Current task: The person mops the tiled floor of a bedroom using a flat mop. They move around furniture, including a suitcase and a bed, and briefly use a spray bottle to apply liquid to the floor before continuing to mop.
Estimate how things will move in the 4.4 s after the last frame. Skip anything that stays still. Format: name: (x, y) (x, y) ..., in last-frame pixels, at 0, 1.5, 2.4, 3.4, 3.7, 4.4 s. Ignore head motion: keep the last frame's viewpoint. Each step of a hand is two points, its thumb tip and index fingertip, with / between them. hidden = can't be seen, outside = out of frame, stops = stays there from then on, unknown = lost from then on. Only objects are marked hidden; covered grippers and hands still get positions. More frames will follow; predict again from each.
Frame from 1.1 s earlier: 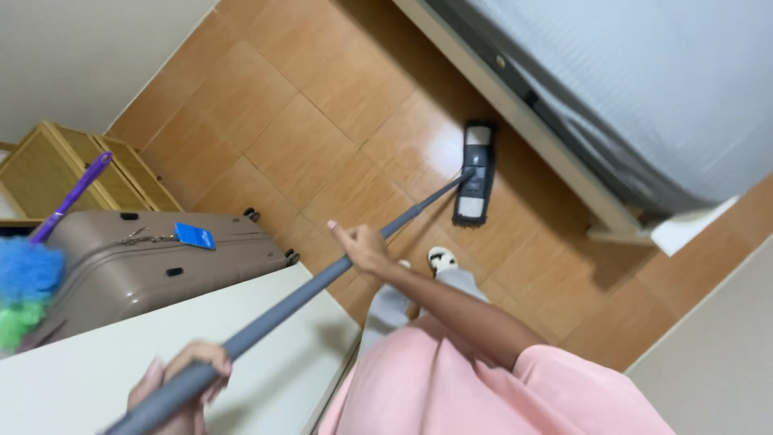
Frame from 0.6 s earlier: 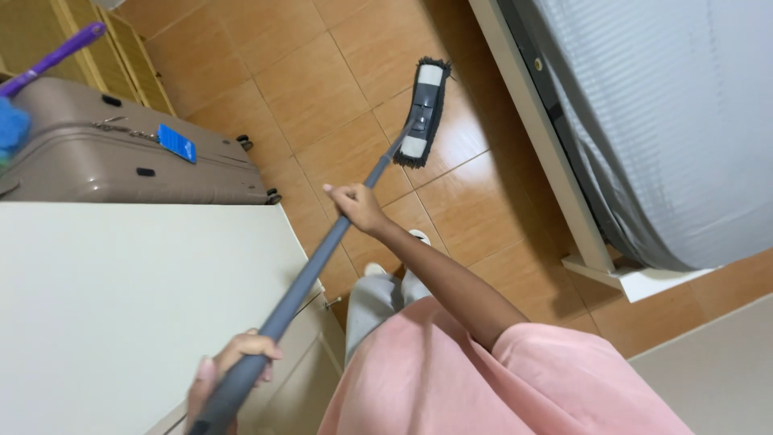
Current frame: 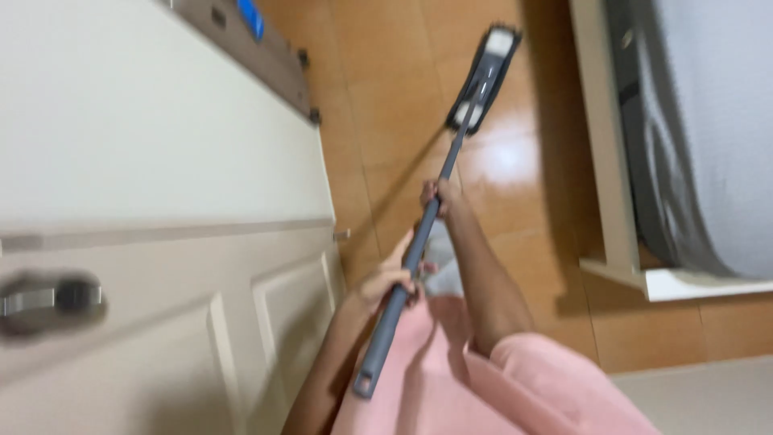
grey flat mop: (452, 157) (582, 195) (498, 252) (452, 103) (440, 96) (373, 87)
left hand: (407, 279)/(410, 224) (581, 302)/(577, 292) unknown
right hand: (427, 182)/(436, 185) (550, 215)/(559, 204) (460, 298)/(474, 275) (442, 147)/(460, 131) (429, 144)/(439, 139) (371, 170)/(382, 153)

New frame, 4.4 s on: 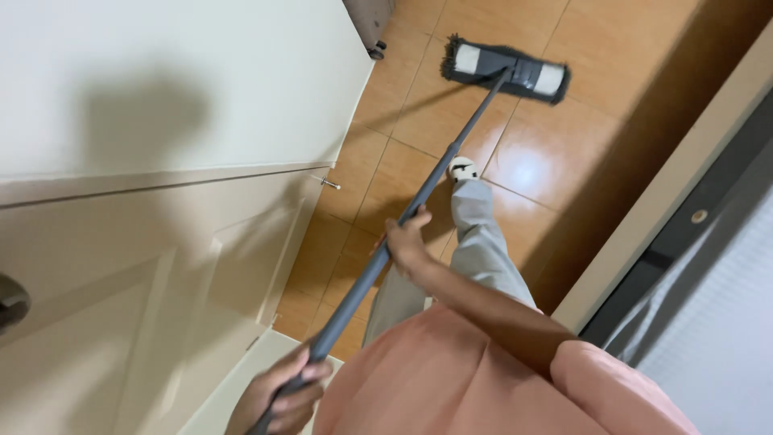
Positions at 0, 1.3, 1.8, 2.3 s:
grey flat mop: (444, 162) (360, 291) (374, 238) (398, 153)
right hand: (389, 222)/(411, 208) (348, 346)/(348, 362) (360, 281)/(360, 294) (395, 194)/(395, 211)

